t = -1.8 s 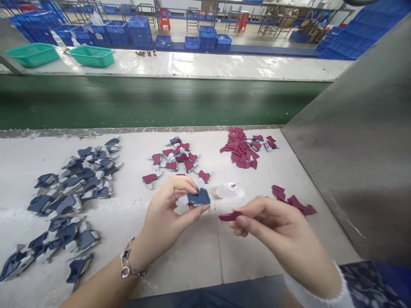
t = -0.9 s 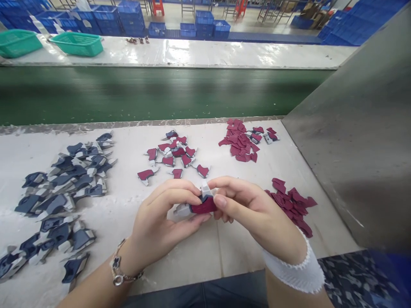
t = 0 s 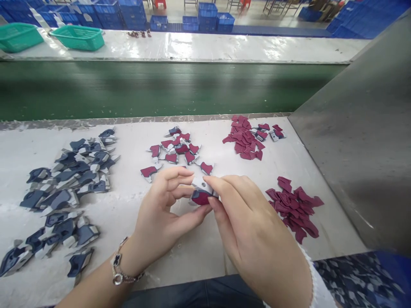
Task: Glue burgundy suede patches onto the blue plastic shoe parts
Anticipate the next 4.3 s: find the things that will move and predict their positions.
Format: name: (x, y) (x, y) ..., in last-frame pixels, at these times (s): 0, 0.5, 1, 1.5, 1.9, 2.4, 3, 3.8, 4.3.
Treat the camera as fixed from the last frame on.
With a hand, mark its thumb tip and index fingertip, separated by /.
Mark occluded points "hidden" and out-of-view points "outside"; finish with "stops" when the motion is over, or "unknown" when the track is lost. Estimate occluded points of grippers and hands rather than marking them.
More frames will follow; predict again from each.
blue and grey plastic shoe part: (202, 191) (202, 201) (204, 192) (207, 195) (206, 202) (204, 197) (202, 199) (156, 168) (164, 170)
burgundy suede patch: (201, 199) (204, 209) (204, 200) hidden hidden hidden (201, 192) (152, 170) (164, 168)
left hand: (205, 206)/(196, 177) (207, 211)/(204, 189) (211, 208)/(209, 185) (205, 205)/(211, 185) (202, 210)/(210, 190) (202, 205)/(205, 184) (201, 191)/(214, 187) (157, 165)/(154, 151) (103, 228)/(105, 221)
right hand: (216, 200)/(202, 183) (221, 210)/(203, 199) (218, 200)/(208, 201) (225, 207)/(208, 204) (230, 214)/(205, 202) (222, 209)/(206, 202) (223, 203)/(208, 187) (237, 192)/(243, 166) (222, 186)/(226, 175)

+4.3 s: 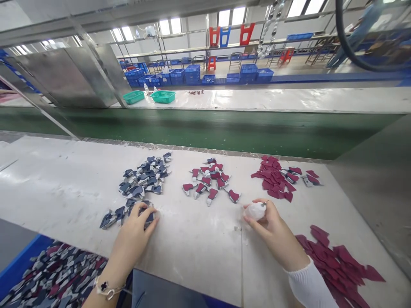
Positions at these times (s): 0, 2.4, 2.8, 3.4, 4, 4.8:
clear plastic glue bottle: (255, 211) hidden hidden (279, 237) (280, 230) (280, 215)
blue and grey plastic shoe part: (148, 216) (232, 198) (231, 195) stops
left hand: (157, 216)/(157, 213) (233, 220)/(229, 189) (230, 216)/(228, 184) (230, 217)/(229, 185) (228, 214)/(226, 182) (226, 214)/(227, 184)

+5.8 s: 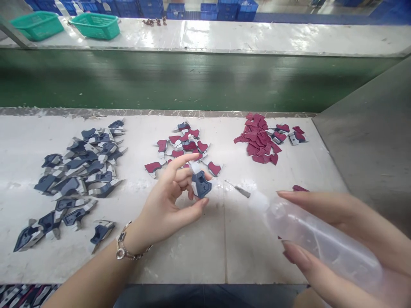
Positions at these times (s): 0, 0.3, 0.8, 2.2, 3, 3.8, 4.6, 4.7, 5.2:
clear plastic glue bottle: (315, 240) (294, 244) (288, 242) (258, 198) stops
blue and grey plastic shoe part: (200, 181) (204, 184) (205, 188) (211, 242) (228, 253) (232, 266) (233, 270) (237, 278) (235, 268)
burgundy suede patch: hidden hidden hidden (292, 228) (241, 269) (238, 273) (238, 282) (240, 292) (235, 278)
left hand: (205, 199)/(200, 156) (206, 202)/(203, 154) (207, 204)/(206, 156) (221, 253)/(211, 238) (223, 260)/(233, 259) (226, 270)/(233, 274) (227, 287)/(235, 288) (228, 288)/(236, 290) (224, 274)/(228, 276)
right hand: (284, 230)/(283, 204) (270, 231)/(270, 222) (260, 229)/(261, 221) (296, 227)/(286, 219) (244, 270)/(260, 266) (243, 285)/(258, 261) (253, 285)/(245, 251) (254, 285)/(239, 257) (252, 278)/(234, 257)

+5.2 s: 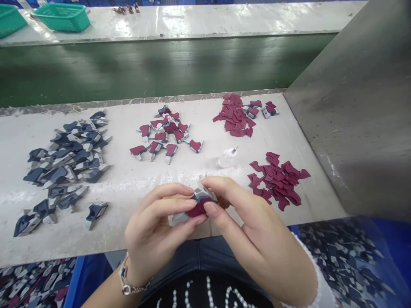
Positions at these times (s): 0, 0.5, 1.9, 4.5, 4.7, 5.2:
clear plastic glue bottle: (227, 158) (227, 158) (227, 158) (227, 158) (227, 158) (221, 194)
blue and grey plastic shoe part: (200, 201) (199, 210) (208, 215) hidden hidden (133, 143)
burgundy suede patch: (200, 207) (201, 220) hidden hidden hidden (133, 141)
small knife with pale handle: hidden hidden hidden hidden (295, 160) (260, 210)
left hand: (196, 213)/(193, 205) (208, 228)/(202, 206) (203, 228)/(197, 222) (180, 166)/(180, 136) (216, 190)/(204, 148) (235, 199)/(235, 184)
right hand: (210, 202)/(198, 191) (209, 220)/(195, 216) (205, 227)/(194, 222) unknown

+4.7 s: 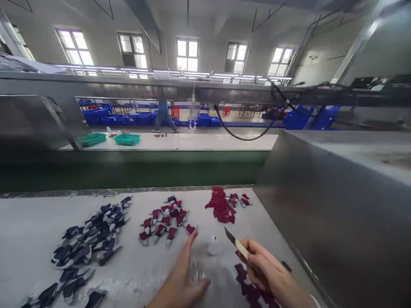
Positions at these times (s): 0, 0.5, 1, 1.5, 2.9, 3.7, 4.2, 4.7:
clear plastic glue bottle: (214, 246) (207, 281) outside hidden outside outside outside hidden
small knife with pale handle: (239, 246) (228, 288) outside (233, 245) outside outside (207, 277) outside
left hand: (205, 276)/(197, 232) (218, 285)/(218, 269) outside outside (177, 307)/(190, 304) outside outside outside
right hand: (242, 245)/(242, 262) (230, 286)/(225, 293) (193, 307)/outside (235, 251)/(235, 270) (202, 301)/outside (204, 301)/outside (214, 273)/(215, 290) outside

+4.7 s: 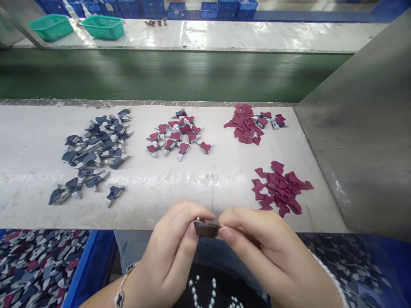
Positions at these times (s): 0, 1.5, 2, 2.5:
blue and grey plastic shoe part: (115, 193) hidden hidden (97, 198)

